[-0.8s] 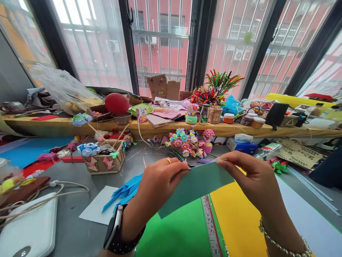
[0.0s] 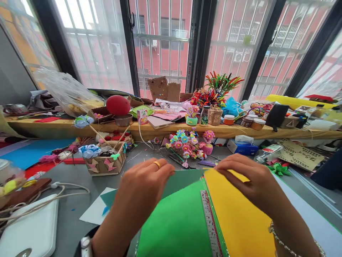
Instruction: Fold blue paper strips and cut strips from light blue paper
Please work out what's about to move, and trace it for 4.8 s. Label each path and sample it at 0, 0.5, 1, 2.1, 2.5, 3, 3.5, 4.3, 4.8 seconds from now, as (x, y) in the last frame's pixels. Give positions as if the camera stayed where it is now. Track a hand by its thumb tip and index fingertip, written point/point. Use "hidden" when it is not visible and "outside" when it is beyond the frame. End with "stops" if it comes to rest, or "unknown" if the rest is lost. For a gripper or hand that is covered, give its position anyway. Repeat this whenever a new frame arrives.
light blue paper sheet: (158, 187) (165, 197) (189, 176) (191, 189) (182, 176) (189, 192) (207, 179) (184, 172) (174, 183)
left hand: (169, 171)/(169, 174) (185, 185)/(185, 187) (156, 168)/(156, 169) (182, 184)/(185, 189) (159, 170)/(157, 175) (180, 185)/(181, 193) (137, 163)/(138, 155) (159, 169)/(160, 171) (180, 177)/(178, 181)
right hand: (225, 169)/(221, 171) (202, 181)/(200, 187) (225, 170)/(220, 173) (199, 181)/(195, 185) (222, 168)/(216, 172) (193, 184)/(190, 189) (214, 172)/(208, 175) (221, 164)/(214, 165) (201, 175)/(196, 167)

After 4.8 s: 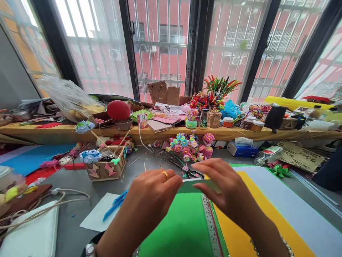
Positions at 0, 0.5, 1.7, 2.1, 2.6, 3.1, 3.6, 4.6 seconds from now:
light blue paper sheet: (174, 188) (198, 180) (166, 181) (190, 182) (210, 176) (192, 193) (186, 174) (188, 181)
left hand: (179, 182)/(178, 186) (153, 175)/(156, 173) (171, 180)/(171, 182) (173, 181)/(176, 182) (157, 175)/(161, 172) (185, 187)/(188, 189) (161, 175)/(164, 174) (171, 176)/(172, 177)
right hand: (200, 179)/(196, 171) (210, 173)/(205, 175) (205, 177)/(203, 166) (204, 177)/(199, 179) (215, 170)/(210, 172) (196, 186)/(188, 187) (216, 169)/(207, 169) (205, 178)/(201, 180)

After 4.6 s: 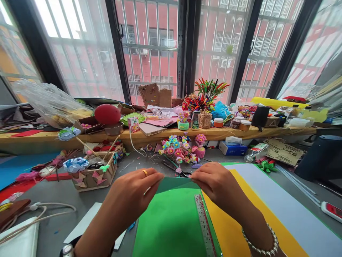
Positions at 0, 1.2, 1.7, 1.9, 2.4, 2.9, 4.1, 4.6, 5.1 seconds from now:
light blue paper sheet: (178, 183) (170, 180) (170, 180) (169, 184) (172, 186) (179, 189) (174, 182) (169, 189) (188, 184)
left hand: (160, 181)/(162, 181) (147, 181)/(151, 178) (155, 180)/(157, 181) (165, 182)/(166, 184) (157, 183)/(159, 182) (162, 183)/(167, 176) (148, 178)/(151, 177) (164, 182)/(165, 184) (150, 176)/(152, 174)
right hand: (195, 179)/(191, 182) (209, 168)/(203, 168) (212, 164)/(207, 163) (195, 176)/(190, 173) (191, 182)/(185, 184) (190, 183)/(185, 185) (211, 167)/(205, 167) (192, 179)/(188, 172) (194, 177)/(189, 180)

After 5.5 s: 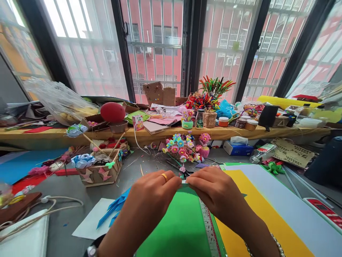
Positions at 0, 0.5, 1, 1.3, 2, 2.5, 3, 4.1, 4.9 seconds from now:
light blue paper sheet: (190, 189) (173, 176) (187, 192) (193, 185) (176, 178) (189, 189) (186, 189) (182, 149) (192, 170)
left hand: (179, 185)/(179, 185) (148, 176)/(151, 174) (175, 188)/(178, 189) (156, 179)/(160, 172) (152, 179)/(155, 174) (160, 180)/(162, 178) (179, 185)/(180, 184) (151, 157)/(152, 157) (189, 174)/(171, 149)
right hand: (192, 185)/(186, 186) (224, 163)/(217, 162) (191, 184)/(187, 189) (199, 180)/(192, 184) (225, 160)/(219, 159) (199, 180)/(193, 183) (196, 184)/(189, 185) (208, 164)/(203, 166) (197, 173)/(198, 187)

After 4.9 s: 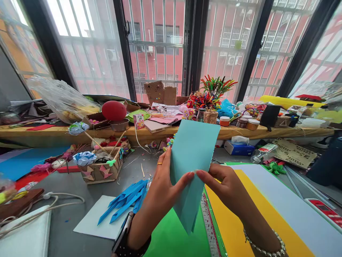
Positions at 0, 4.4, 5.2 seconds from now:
light blue paper sheet: (192, 168) (198, 175) (207, 178)
left hand: (190, 172)/(172, 147) (190, 179)/(179, 149) (181, 173)/(182, 147)

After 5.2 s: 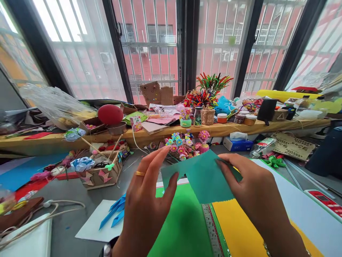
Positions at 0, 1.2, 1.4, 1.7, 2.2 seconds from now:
light blue paper sheet: (203, 177) (212, 189) (213, 190) (212, 190) (196, 177)
left hand: (176, 175)/(175, 148) (210, 169)/(209, 168) (211, 168)/(209, 168) (209, 166)/(208, 167) (180, 164)/(187, 159)
right hand: (223, 162)/(216, 161) (222, 159)/(216, 157) (222, 159)/(217, 157) (222, 158)/(217, 157) (210, 168)/(201, 163)

